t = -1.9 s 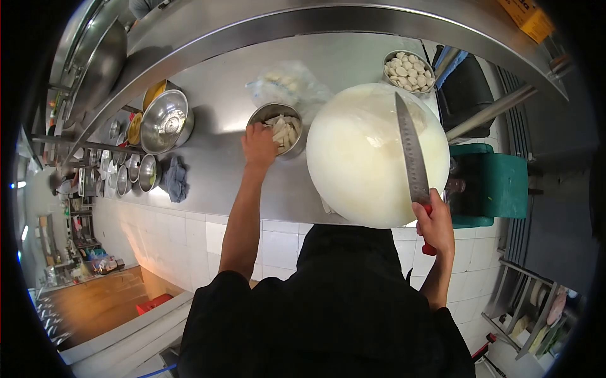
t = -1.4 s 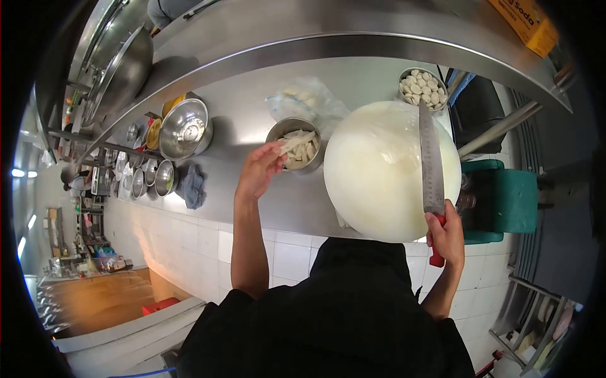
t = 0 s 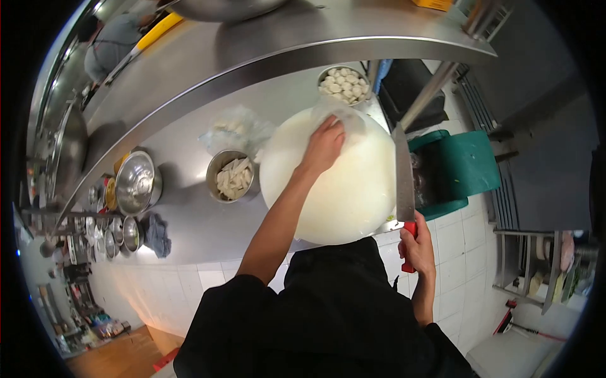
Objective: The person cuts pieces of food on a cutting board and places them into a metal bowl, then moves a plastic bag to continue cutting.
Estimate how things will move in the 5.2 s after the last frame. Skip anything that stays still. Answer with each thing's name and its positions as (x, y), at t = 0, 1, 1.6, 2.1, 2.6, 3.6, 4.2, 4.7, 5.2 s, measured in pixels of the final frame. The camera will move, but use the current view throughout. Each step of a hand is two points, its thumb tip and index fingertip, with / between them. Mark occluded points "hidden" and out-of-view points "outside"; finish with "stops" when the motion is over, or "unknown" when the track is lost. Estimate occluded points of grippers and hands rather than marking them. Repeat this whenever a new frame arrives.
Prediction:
red-handled knife: (405, 194) (363, 198) (338, 208) (379, 200) (441, 190) (422, 210) (429, 332) (393, 311) (390, 310)
clear plastic bag: (341, 123) (304, 170) (282, 175) (371, 179) (461, 187) hidden (370, 262) stops
pale round food patty: hidden (303, 160) (284, 179) (227, 191) (260, 174) (296, 158) stops
left hand: (345, 135)/(344, 129) (308, 175)/(311, 156) (291, 186)/(292, 171) (221, 190)/(223, 173) (258, 174)/(257, 159) (295, 163)/(285, 151) (306, 190)/(306, 178) (375, 269)/(379, 262) (373, 264)/(371, 263)
right hand: (403, 231)/(408, 211) (378, 235)/(374, 215) (358, 238)/(353, 222) (391, 247)/(393, 225) (446, 241)/(453, 219) (431, 259)/(433, 236) (409, 341)/(416, 337) (384, 313)/(387, 311) (383, 312)/(383, 312)

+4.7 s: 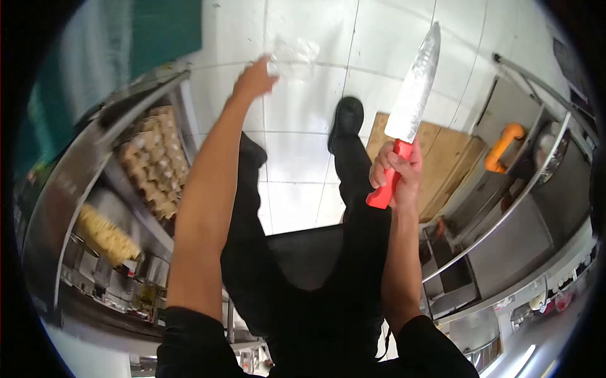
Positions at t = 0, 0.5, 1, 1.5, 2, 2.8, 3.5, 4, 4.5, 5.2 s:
red-handled knife: (407, 113) (405, 99) hidden hidden hidden hidden hidden (88, 374) hidden hidden
clear plastic bag: (294, 59) (259, 76) hidden hidden hidden hidden hidden hidden hidden hidden
pale round food patty: (84, 354) (84, 354) (84, 354) (84, 354) (88, 359) (92, 364) (90, 372) hidden hidden hidden
left hand: (278, 78)/(271, 61) (267, 79)/(265, 81) unknown
right hand: (392, 150)/(395, 129) (395, 128)/(397, 120) outside unknown

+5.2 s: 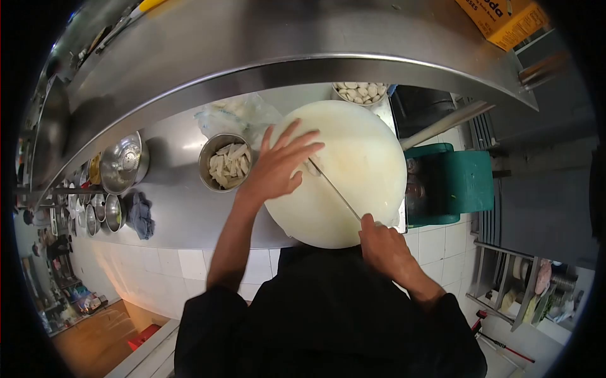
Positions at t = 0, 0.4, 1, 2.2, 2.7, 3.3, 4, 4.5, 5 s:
red-handled knife: (345, 201) (343, 195) (366, 207) (339, 205) (356, 198) (344, 210) (331, 203) (329, 187) (323, 198)
pale round food patty: (311, 165) (309, 160) (292, 155) (285, 186) (313, 185) (318, 187) (317, 183) stops
left hand: (299, 167)/(314, 147) (300, 162)/(313, 152) (287, 163)/(292, 145) (272, 192)/(266, 174) (299, 196)/(309, 186) (305, 193)/(313, 186) (302, 191)/(308, 188) (299, 191)/(305, 188) (300, 193)/(303, 187)
right hand: (367, 236)/(370, 229) (362, 224)/(368, 220) (388, 234)/(392, 222) (354, 236)/(356, 225) (377, 235)/(379, 225) (368, 247)/(367, 241) (360, 241)/(360, 236) (355, 222)/(355, 215) (351, 233)/(351, 226)

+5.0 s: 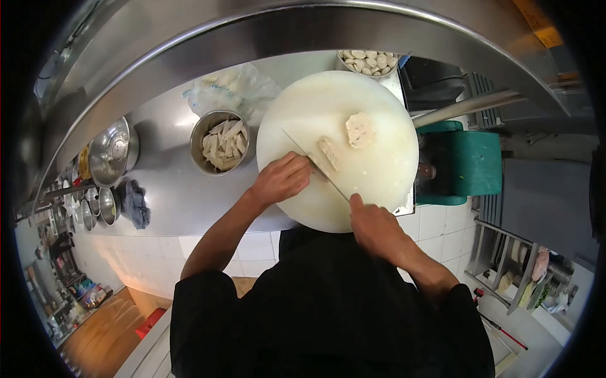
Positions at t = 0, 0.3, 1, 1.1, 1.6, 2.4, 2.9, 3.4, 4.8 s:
red-handled knife: (329, 180) (339, 174) (400, 176) (405, 177) (428, 181) (325, 186) (363, 173) (357, 198) (335, 167)
pale patty half: (360, 130) (360, 130) (360, 130) (360, 130) (360, 130) (337, 156) (322, 173) (327, 170) (324, 166)
left hand: (304, 174)/(308, 168) (303, 172)/(309, 169) (293, 165)/(295, 154) (286, 157)/(292, 148) (344, 122)/(342, 107) (252, 152)/(257, 133) (315, 196)/(320, 182) (314, 182)/(323, 174) (310, 178)/(313, 175)
right hand: (360, 219)/(361, 211) (357, 203)/(364, 193) (400, 212)/(402, 206) (404, 217)/(404, 205) (422, 220)/(424, 207) (344, 220)/(342, 205) (383, 210)/(388, 202) (390, 239)/(390, 232) (352, 204)/(362, 198)

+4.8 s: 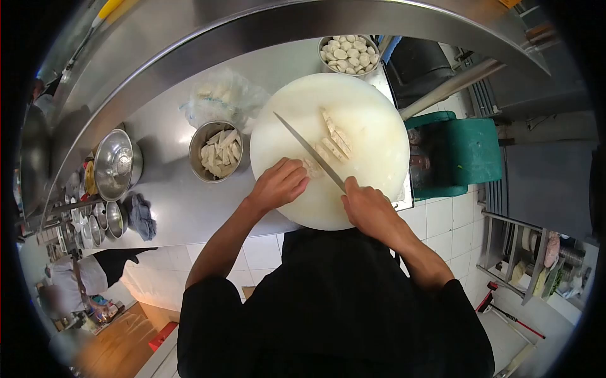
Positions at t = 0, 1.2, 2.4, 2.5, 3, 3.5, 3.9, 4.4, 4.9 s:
red-handled knife: (324, 164) (416, 178) (410, 180) (406, 176) (366, 177) (278, 150) (372, 155) (406, 172) (398, 170)
pale round food patty: (335, 135) (334, 150) (319, 165) (319, 165) (328, 174) (215, 148) hidden hidden hidden
clear bag of patties: (219, 94) (219, 94) (219, 94) (219, 94) (219, 94) (219, 94) (219, 94) (221, 101) (217, 109)
left hand: (301, 177)/(303, 174) (305, 162)/(341, 126) (308, 163)/(289, 138) (316, 163)/(292, 142) (334, 173)/(323, 153) (223, 146)/(213, 132) (208, 134)/(198, 123) (193, 97)/(191, 85) (201, 102)/(196, 101)
right hand: (344, 199)/(354, 192) (424, 219)/(424, 206) (438, 198)/(448, 197) (435, 190)/(445, 187) (388, 182)/(397, 177) (307, 152)/(321, 143) (407, 178)/(413, 180) (426, 203)/(429, 206) (416, 202)/(419, 201)

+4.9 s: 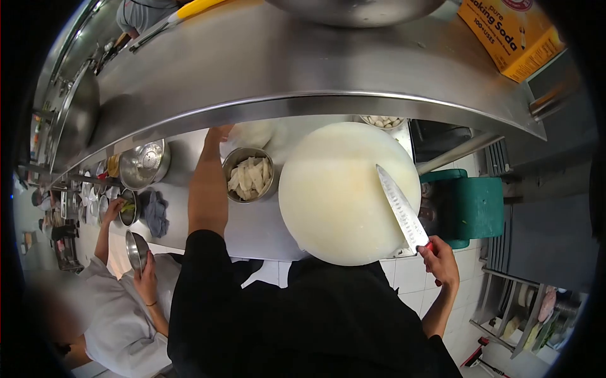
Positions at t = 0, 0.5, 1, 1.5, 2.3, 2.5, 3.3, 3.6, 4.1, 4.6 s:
red-handled knife: (407, 219) (408, 221) (392, 208) (397, 207) (408, 215) (408, 215) (385, 208) (360, 211) (325, 182) (375, 245)
clear bag of patties: (252, 133) (258, 131) (263, 128) (285, 143) (343, 183) (343, 183) (359, 179) (358, 179) (356, 177) (349, 175)
left hand: (239, 124)/(233, 121) (244, 117)/(240, 106) (245, 121)/(240, 123) (222, 99)/(220, 92) (310, 104)/(310, 104) (296, 182)/(292, 192) (324, 177)/(324, 186) (316, 191)/(317, 200) (316, 192)/(311, 198) (298, 186)/(298, 195)
right hand: (419, 249)/(422, 248) (420, 252)/(424, 250) (409, 245)/(415, 235) (415, 244)/(421, 232) (419, 248)/(420, 235) (418, 250)/(419, 238) (394, 247)/(398, 234) (376, 255)/(382, 245) (348, 217)/(349, 212) (400, 281)/(404, 276)

